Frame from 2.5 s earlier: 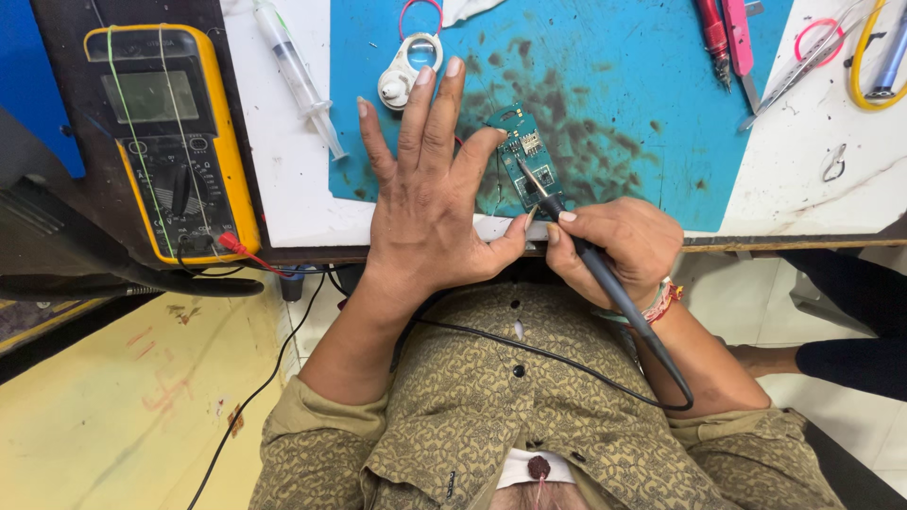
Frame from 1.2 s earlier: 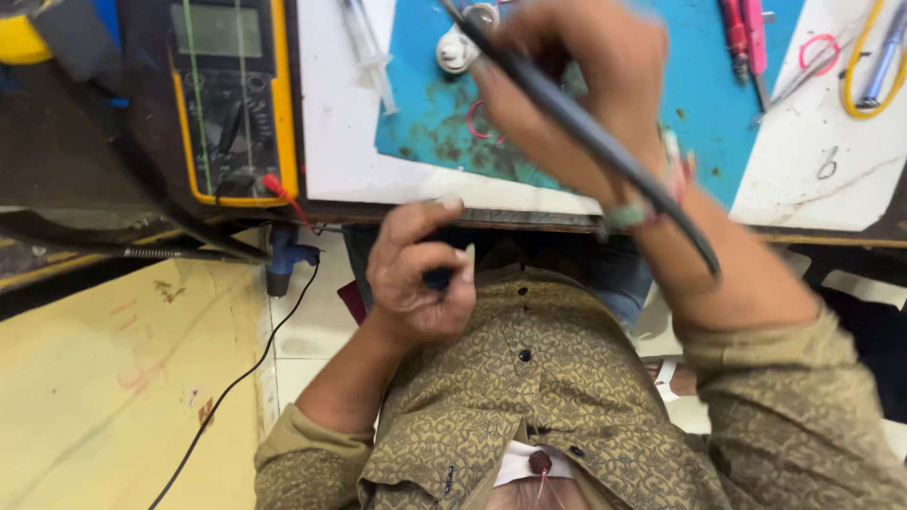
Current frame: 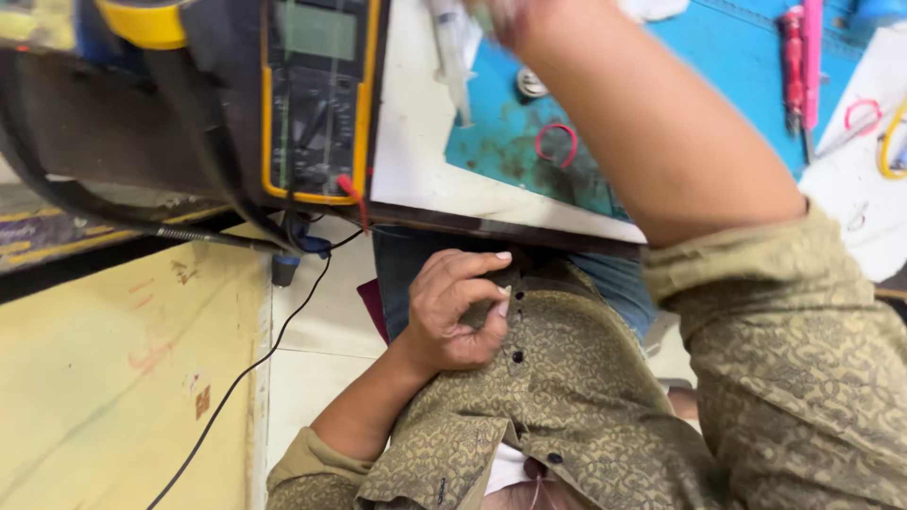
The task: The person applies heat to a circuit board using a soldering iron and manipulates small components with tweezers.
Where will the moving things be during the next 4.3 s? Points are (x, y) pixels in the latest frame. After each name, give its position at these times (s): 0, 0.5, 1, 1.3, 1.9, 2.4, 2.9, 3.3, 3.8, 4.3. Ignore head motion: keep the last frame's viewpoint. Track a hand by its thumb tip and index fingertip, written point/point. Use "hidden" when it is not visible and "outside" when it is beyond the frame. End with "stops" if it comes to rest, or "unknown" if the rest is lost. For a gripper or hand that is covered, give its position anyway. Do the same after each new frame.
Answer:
curved metal tweezers: (846, 136) (846, 136) outside (813, 211) (803, 242) (595, 287) (586, 169) (709, 179) (777, 166) (755, 184)
black and yellow hot air gun: (177, 92) (177, 92) (177, 92) (177, 92) (145, 120) (467, 145) (579, 172) (473, 158) (558, 10) (547, 45)
left hand: (502, 300)/(496, 290) (539, 270)/(541, 264) (528, 226)/(527, 215) (467, 160)/(452, 133) (207, 173)/(174, 164) (434, 229)/(392, 204) (544, 332)/(520, 288) (414, 214)/(401, 163) outside outside/(532, 8)

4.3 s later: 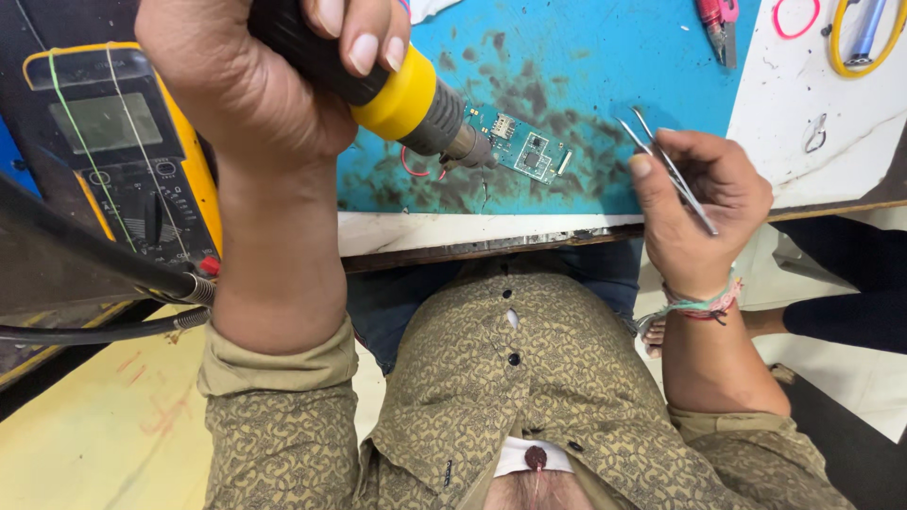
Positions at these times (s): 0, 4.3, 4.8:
curved metal tweezers: (673, 174) (568, 197) (569, 197)
black and yellow hot air gun: (347, 71) (426, 113) (427, 112)
left hand: outside/(303, 34) (428, 67)/(439, 84) (428, 65)/(439, 82)
right hand: (646, 155)/(667, 136) (541, 186)/(546, 170) (546, 188)/(552, 175)

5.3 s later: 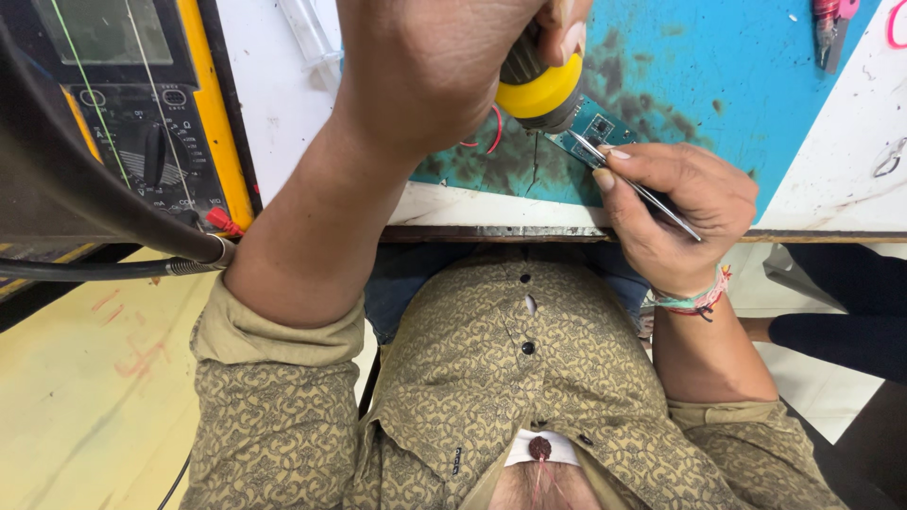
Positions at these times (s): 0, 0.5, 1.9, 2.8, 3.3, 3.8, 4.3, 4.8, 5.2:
black and yellow hot air gun: (527, 71) (534, 83) (481, 35) stops
left hand: (538, 6)/(550, 35) (552, 3)/(563, 35) (592, 28)/(577, 46) (602, 40)/(609, 40) (604, 40)/(610, 40) (604, 33)/(600, 53) (606, 33)/(593, 59) (607, 36)/(594, 62) (613, 33)/(600, 53)

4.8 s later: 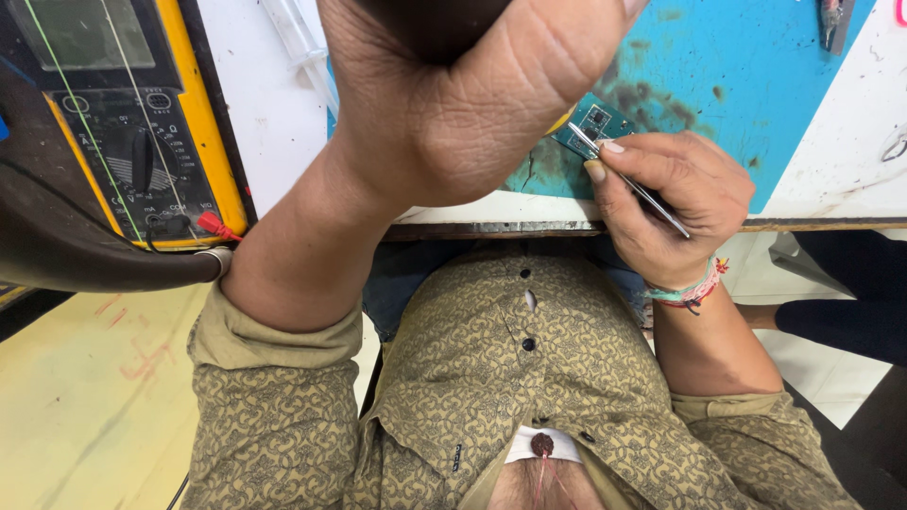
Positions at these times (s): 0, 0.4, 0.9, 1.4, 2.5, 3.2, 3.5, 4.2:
black and yellow hot air gun: (461, 28) (460, 28) (461, 28) (449, 18) (529, 117) (527, 114) (528, 116) (132, 351)
left hand: (590, 26)/(576, 54) (595, 22)/(583, 44) (595, 22)/(588, 43) (579, 13)/(558, 34) (553, 4)/(548, 55) (553, 3)/(544, 57) (556, 6)/(547, 54) outside/(24, 368)
right hand: (596, 158)/(612, 147) (598, 159)/(609, 148) (598, 161)/(607, 150) (599, 158)/(615, 148) (595, 158)/(616, 157) (592, 160)/(609, 155) (590, 159)/(608, 155) (603, 170)/(630, 169)

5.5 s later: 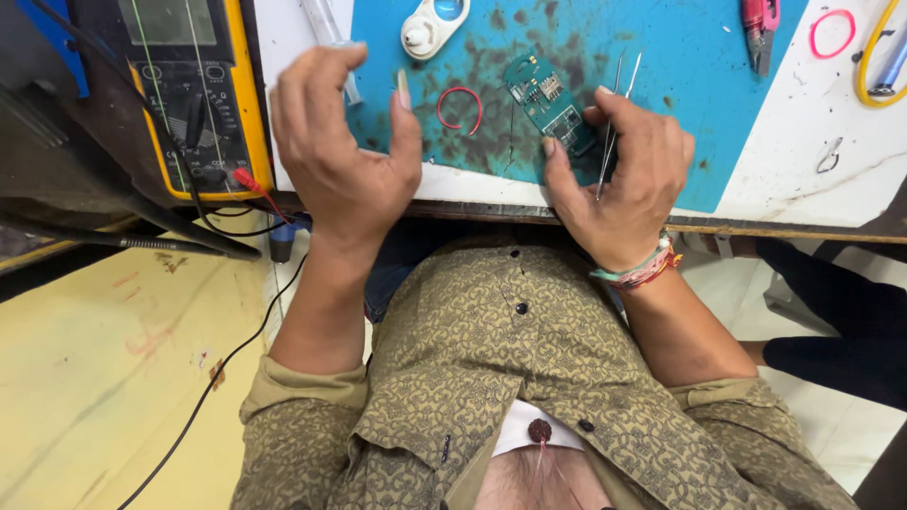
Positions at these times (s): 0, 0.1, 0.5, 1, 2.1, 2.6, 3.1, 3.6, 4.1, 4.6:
curved metal tweezers: (612, 130) (616, 130) (636, 161) (592, 177) (572, 192) (568, 195) (564, 197) (574, 188) (605, 155) (602, 155)
clear plastic syringe: (325, 28) (325, 28) (333, 62) (481, 133) (478, 137) (471, 139) (466, 138) (447, 117) (370, 73) (355, 71)
left hand: (406, 90)/(362, 52) (399, 66)/(340, 16) (346, 69)/(337, 35) (471, 140)/(471, 119) (466, 139)/(466, 122) (461, 139)/(461, 122) (455, 136)/(455, 124) (435, 118)/(433, 104) (368, 92)/(339, 61) (506, 155)/(502, 129)
right hand: (552, 143)/(601, 93) (555, 146)/(608, 96) (623, 163)/(647, 131) (573, 169)/(589, 157) (571, 186)/(565, 182) (569, 189)/(556, 187) (562, 192)/(550, 190) (567, 184)/(566, 175) (579, 141)/(589, 131) (575, 141)/(586, 131)

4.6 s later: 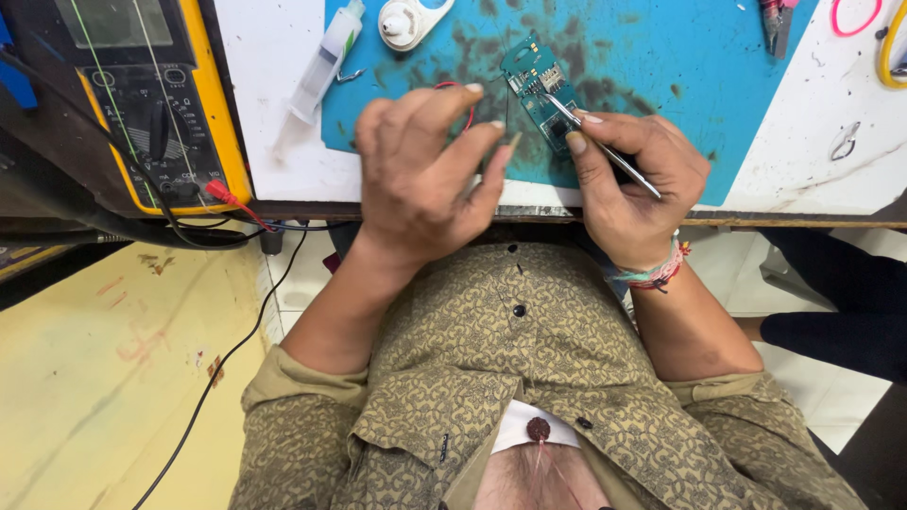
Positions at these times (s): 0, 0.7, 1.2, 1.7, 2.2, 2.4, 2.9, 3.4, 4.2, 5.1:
curved metal tweezers: (605, 149) (606, 153) (613, 157) (638, 164) (607, 155) (605, 155) stops
left hand: (499, 150)/(494, 123) (513, 151)/(514, 116) (508, 147)/(512, 105) (501, 128)/(510, 52) (509, 127)/(487, 70) (504, 129)/(487, 67) (510, 130)/(490, 67) stops
right hand: (576, 132)/(588, 122) (576, 136)/(589, 130) (584, 141)/(602, 131) (615, 150)/(639, 139) (582, 138)/(594, 132) (576, 138)/(590, 132) (572, 140)/(586, 131) stops

